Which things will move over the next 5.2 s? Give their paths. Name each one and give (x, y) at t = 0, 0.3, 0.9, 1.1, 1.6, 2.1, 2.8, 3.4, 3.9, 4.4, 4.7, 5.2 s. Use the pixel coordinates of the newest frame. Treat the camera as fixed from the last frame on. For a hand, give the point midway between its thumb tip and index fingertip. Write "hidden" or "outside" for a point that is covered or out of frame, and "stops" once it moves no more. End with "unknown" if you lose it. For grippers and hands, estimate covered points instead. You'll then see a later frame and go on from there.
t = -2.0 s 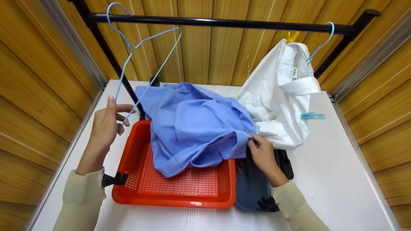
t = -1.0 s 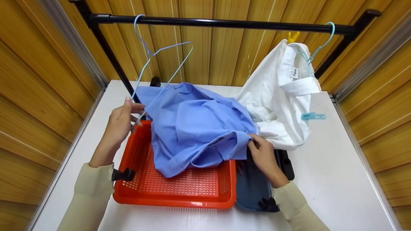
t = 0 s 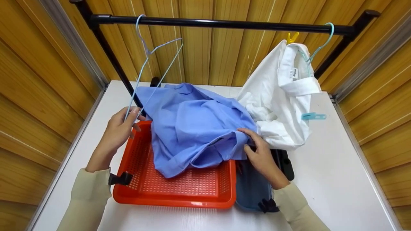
left hand: (143, 112) (144, 115) (154, 128) (157, 134) (172, 149) (187, 161) (198, 166) (198, 167) (195, 164) (193, 154) (193, 150) (195, 149)
right hand: (245, 139) (245, 140) (246, 140) (246, 139) (246, 140) (246, 140) (246, 140) (244, 141) (241, 142) (241, 142) (239, 146) (239, 147)

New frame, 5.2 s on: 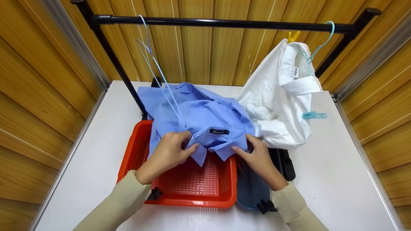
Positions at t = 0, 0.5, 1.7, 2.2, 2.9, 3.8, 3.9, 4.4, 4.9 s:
left hand: (196, 148) (200, 148) (220, 152) (224, 154) (219, 149) (212, 145) (213, 146) (225, 149) (226, 146)
right hand: (240, 147) (236, 144) (225, 150) (224, 149) (229, 150) (227, 153) (228, 155) (230, 154) (227, 152)

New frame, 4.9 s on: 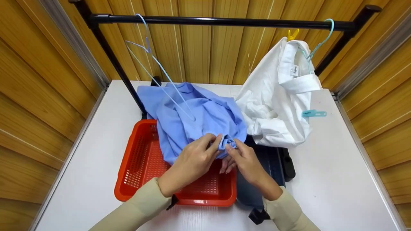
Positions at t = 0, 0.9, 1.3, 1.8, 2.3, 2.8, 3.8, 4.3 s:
blue collared shirt: (198, 121) (196, 120) (196, 120) (193, 118) (192, 117) (190, 117) (196, 122) (194, 121)
left hand: (225, 145) (225, 149) (225, 148) (219, 139) (220, 133) (226, 134) (231, 143) (220, 141)
right hand: (227, 151) (222, 156) (220, 158) (218, 150) (222, 142) (219, 136) (219, 114) unknown

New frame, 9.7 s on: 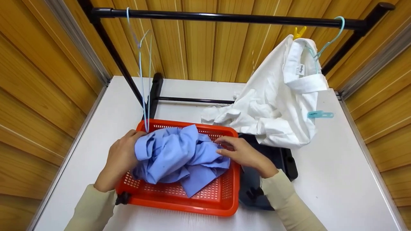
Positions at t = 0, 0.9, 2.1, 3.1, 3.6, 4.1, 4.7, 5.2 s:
blue collared shirt: (180, 157) (188, 162) (182, 164) (184, 165) (180, 163) (182, 157) stops
red plastic basket: (182, 167) (182, 167) (182, 167) (182, 167) (180, 166) (182, 158) stops
left hand: (151, 145) (188, 187) (149, 157) (159, 160) (188, 193) (188, 185) (192, 170) (213, 158)
right hand: (219, 149) (213, 157) (207, 174) (204, 173) (204, 173) (205, 167) (217, 154) (241, 142)

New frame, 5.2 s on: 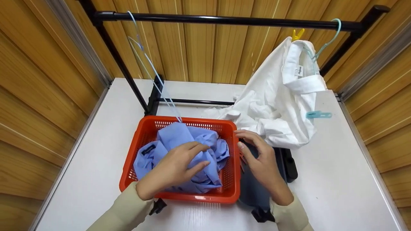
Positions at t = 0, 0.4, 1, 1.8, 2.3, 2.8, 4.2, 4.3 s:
white shirt pegged to a teal hanger: (284, 98) (284, 98) (284, 98) (284, 98) (281, 97) (275, 96) (274, 91) hidden
left hand: (213, 158) (228, 149) (239, 144) (254, 138) (261, 134) (268, 128) (273, 116) unknown
right hand: (241, 142) (271, 139) (304, 146) (316, 136) (303, 135) (287, 136) (264, 135) unknown

